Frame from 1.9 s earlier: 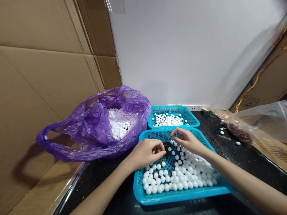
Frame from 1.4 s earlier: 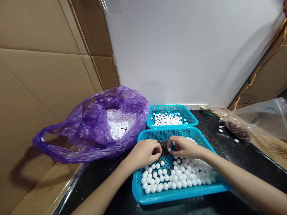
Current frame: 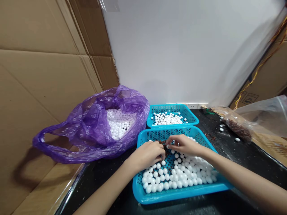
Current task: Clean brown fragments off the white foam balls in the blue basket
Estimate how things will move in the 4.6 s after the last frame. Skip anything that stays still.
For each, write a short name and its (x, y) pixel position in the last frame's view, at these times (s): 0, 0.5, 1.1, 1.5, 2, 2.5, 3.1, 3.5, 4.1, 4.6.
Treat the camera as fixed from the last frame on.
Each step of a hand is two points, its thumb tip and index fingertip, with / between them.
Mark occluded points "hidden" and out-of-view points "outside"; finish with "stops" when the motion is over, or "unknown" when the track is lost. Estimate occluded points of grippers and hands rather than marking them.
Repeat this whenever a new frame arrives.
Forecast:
white foam ball: (168, 146) (167, 141) (167, 139) (167, 139) (167, 140) (166, 140) (166, 140) (166, 142) (166, 145) hidden
left hand: (162, 158)/(164, 162) (164, 153)/(165, 156) (163, 141)/(164, 142) (163, 141)/(165, 143) (163, 141)/(164, 143) (162, 140)/(163, 142) (162, 141)/(163, 143) (162, 142)/(163, 144) (158, 138)/(161, 133) (160, 139)/(162, 137)
right hand: (168, 146)/(166, 148) (167, 141)/(166, 142) (170, 138)/(166, 139) (170, 139)/(165, 139) (169, 140)/(164, 139) (169, 140)/(165, 139) (168, 141)/(165, 140) (168, 143)/(165, 141) (169, 148)/(167, 143) (173, 133)/(171, 121)

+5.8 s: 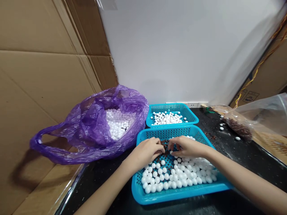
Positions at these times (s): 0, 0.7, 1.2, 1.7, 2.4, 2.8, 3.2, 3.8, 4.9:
white foam ball: (171, 152) (172, 153) (171, 153) (170, 153) (168, 139) (166, 140) (166, 140) (166, 141) (165, 143)
left hand: (161, 154)/(164, 154) (162, 155)/(164, 153) (161, 157)/(161, 155) (163, 156)/(162, 157) (164, 145)/(164, 146) (164, 144)/(164, 146) (164, 144)/(164, 146) (164, 145)/(163, 146) (164, 143)/(159, 143)
right hand: (173, 154)/(169, 152) (173, 154)/(170, 152) (172, 155)/(170, 153) (172, 155)/(169, 153) (170, 138)/(167, 139) (170, 139)/(166, 139) (169, 140)/(167, 140) (169, 141)/(166, 140) (168, 142)/(165, 141)

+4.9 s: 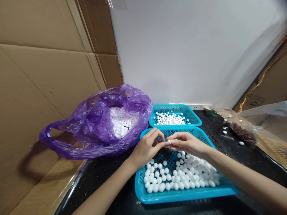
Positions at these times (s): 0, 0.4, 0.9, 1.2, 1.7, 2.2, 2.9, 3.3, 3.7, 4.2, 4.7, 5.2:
white foam ball: (179, 155) (179, 155) (179, 155) (179, 155) (179, 155) (179, 154) (175, 148) (172, 149) (172, 146) (170, 142) (170, 143) (170, 144)
left hand: (168, 143)/(163, 142) (167, 146)/(166, 144) (162, 144)/(164, 146) (162, 145)/(166, 147) (162, 152)/(165, 152) (160, 152)/(161, 152) (165, 149)/(163, 151) (166, 144)/(166, 145) (167, 147)/(169, 145) (167, 146)/(169, 144) (167, 146)/(167, 145) (167, 146)/(166, 147)
right hand: (172, 142)/(168, 141) (171, 139)/(168, 137) (178, 129)/(175, 118) (179, 131)/(175, 127) (181, 149)/(177, 149) (179, 154)/(180, 154) (174, 148)/(175, 148) (174, 153)/(172, 148) (172, 149)/(172, 145) (172, 143)/(168, 142) (172, 144)/(167, 142) (171, 145)/(167, 144)

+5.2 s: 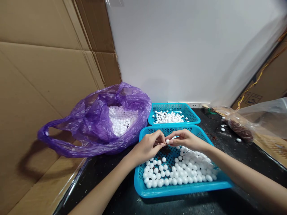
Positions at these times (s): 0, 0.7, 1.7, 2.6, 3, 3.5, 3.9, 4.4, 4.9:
white foam ball: (168, 142) (167, 142) (168, 135) hidden hidden hidden hidden hidden hidden
left hand: (165, 144)/(164, 144) (164, 144)/(164, 144) (165, 142)/(166, 140) (163, 142)/(163, 142) (161, 146)/(163, 147) (161, 149)/(162, 150) (163, 152)/(163, 152) (162, 151)/(161, 151) (161, 149)/(161, 152)
right hand: (169, 143)/(165, 141) (168, 143)/(165, 142) (169, 136)/(167, 135) (177, 128)/(175, 123) (176, 143)/(173, 144) (169, 150)/(166, 151) (174, 139)/(170, 140) (175, 139)/(172, 140) (179, 138)/(175, 138)

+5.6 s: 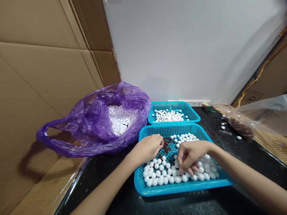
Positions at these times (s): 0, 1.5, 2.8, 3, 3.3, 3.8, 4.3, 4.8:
left hand: (161, 145)/(160, 148) (164, 140)/(164, 141) (165, 140)/(165, 143) (165, 140)/(165, 143) (165, 140)/(165, 143) stops
right hand: (182, 174)/(182, 178) (170, 140)/(172, 137) (170, 145)/(167, 141) (170, 145)/(167, 141) (169, 146)/(167, 141) (169, 145)/(166, 141) stops

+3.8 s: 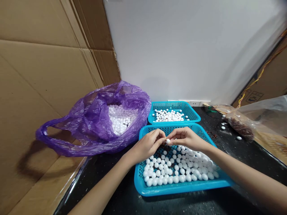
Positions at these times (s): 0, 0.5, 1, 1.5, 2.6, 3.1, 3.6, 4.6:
white foam ball: (168, 141) (168, 141) (168, 140) (168, 140) (168, 134) (167, 138) (167, 138) (166, 143)
left hand: (165, 139)/(165, 142) (165, 138)/(164, 141) (165, 138)/(165, 141) (165, 138)/(164, 140) (162, 136)/(165, 134) (164, 140)/(165, 135) (166, 141)/(165, 136) (165, 144)/(165, 146)
right hand: (170, 145)/(166, 141) (169, 143)/(167, 140) (169, 143)/(166, 139) (169, 142)/(166, 139) (169, 136)/(167, 134) (168, 139)/(167, 137) (168, 140)/(166, 138) (168, 144)/(165, 143)

